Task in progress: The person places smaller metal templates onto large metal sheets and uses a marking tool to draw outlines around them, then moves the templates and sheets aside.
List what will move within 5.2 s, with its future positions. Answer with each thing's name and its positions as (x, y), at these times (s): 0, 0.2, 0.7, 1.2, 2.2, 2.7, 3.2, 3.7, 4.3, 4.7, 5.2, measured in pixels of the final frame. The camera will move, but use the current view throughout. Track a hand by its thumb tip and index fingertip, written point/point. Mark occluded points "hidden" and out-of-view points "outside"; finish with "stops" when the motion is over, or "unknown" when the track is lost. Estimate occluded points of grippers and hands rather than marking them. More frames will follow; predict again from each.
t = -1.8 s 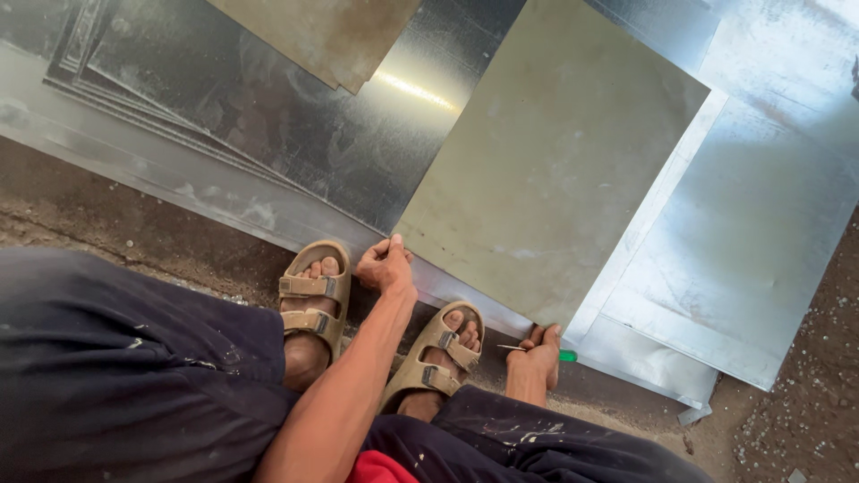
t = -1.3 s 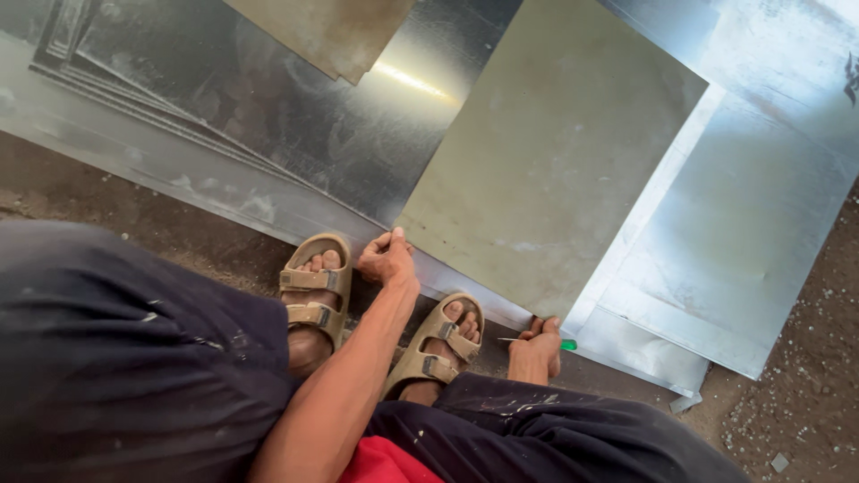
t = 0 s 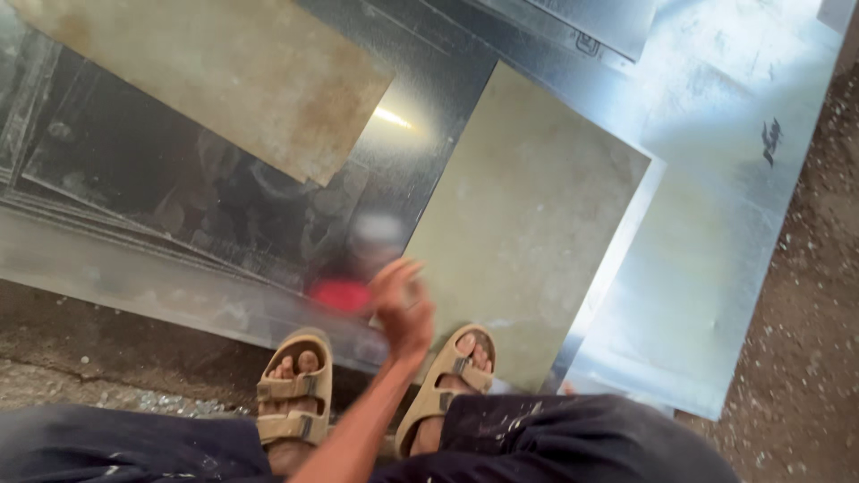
olive-green rectangular metal template: (523, 228) (523, 228) (523, 228) (523, 228) (523, 228) (523, 228) (523, 228) (523, 228) (526, 239) (489, 221) (578, 236)
green-handled scriber: (599, 286) (614, 261) (507, 92) (543, 98) (624, 222) (620, 248) (581, 292) (560, 406) (526, 351) (527, 343) (633, 361)
left hand: (415, 281)/(417, 266) (505, 177)/(517, 145) (501, 193)/(527, 147) (498, 189)/(530, 156) (536, 238)/(565, 213) (531, 271)/(571, 218) (502, 344)/(521, 315) (528, 341)/(549, 311) (407, 264)/(380, 235) (400, 270)/(367, 250) (475, 284)/(473, 280)
right hand: (570, 330)/(553, 343) (609, 240)/(590, 262) (504, 84)/(520, 100) (542, 95)/(547, 117) (618, 217)/(616, 230) (621, 230)/(612, 244) (588, 285)/(575, 292) (565, 393)/(556, 400) (516, 340)/(540, 338) (523, 330)/(546, 331) (634, 348)/(633, 363)

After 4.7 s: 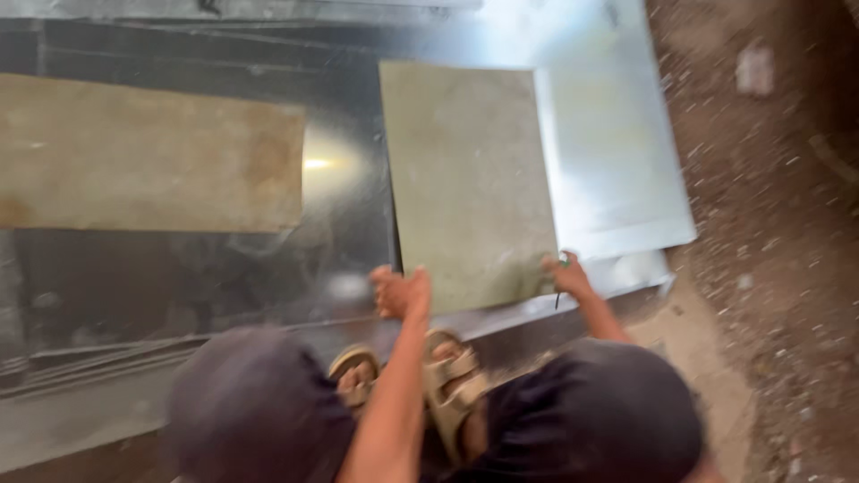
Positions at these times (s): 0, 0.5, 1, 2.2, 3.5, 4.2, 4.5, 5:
olive-green rectangular metal template: (472, 185) (537, 164) (702, 115) stops
brownish notched metal template: (141, 157) (141, 157) (195, 151) (147, 145) (655, 117) (640, 124) stops
green-handled scriber: (561, 271) (651, 232) (494, 230) (432, 157) (719, 210) (618, 234) (581, 252) (600, 157)
large shiny metal sheet with scribed lines: (322, 195) (322, 195) (322, 195) (322, 195) (322, 195) (348, 168) (307, 153) (323, 55)
left hand: (425, 270)/(389, 271) (491, 244)/(488, 242) (327, 192)/(292, 201) (247, 186)/(246, 235) (440, 212)/(440, 211) (319, 277)/(314, 284) (325, 268)/(318, 267) (328, 142)/(324, 144)
right hand: (551, 262)/(570, 253) (646, 221)/(653, 234) (486, 228)/(493, 229) (419, 149)/(415, 149) (711, 197)/(706, 213) (590, 235)/(602, 246) (560, 251)/(563, 263) (595, 137)/(580, 146)

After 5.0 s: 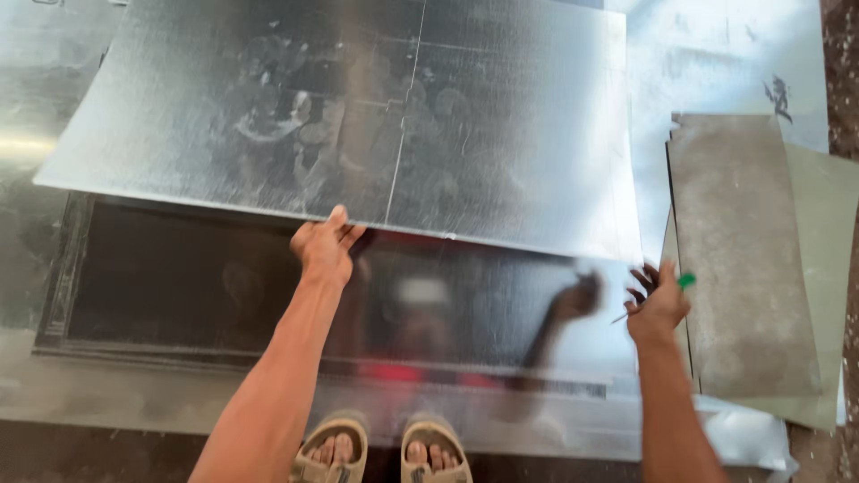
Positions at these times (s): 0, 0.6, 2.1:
brownish notched metal template: (742, 255) (742, 255) (722, 230)
green-handled scriber: (664, 293) (469, 198) (728, 362)
large shiny metal sheet with scribed lines: (365, 107) (358, 53) (422, 42)
left hand: (340, 212)/(336, 213) (364, 78)/(358, 83) (350, 337)/(344, 345)
right hand: (665, 267)/(642, 271) (456, 189)/(466, 190) (710, 352)/(703, 364)

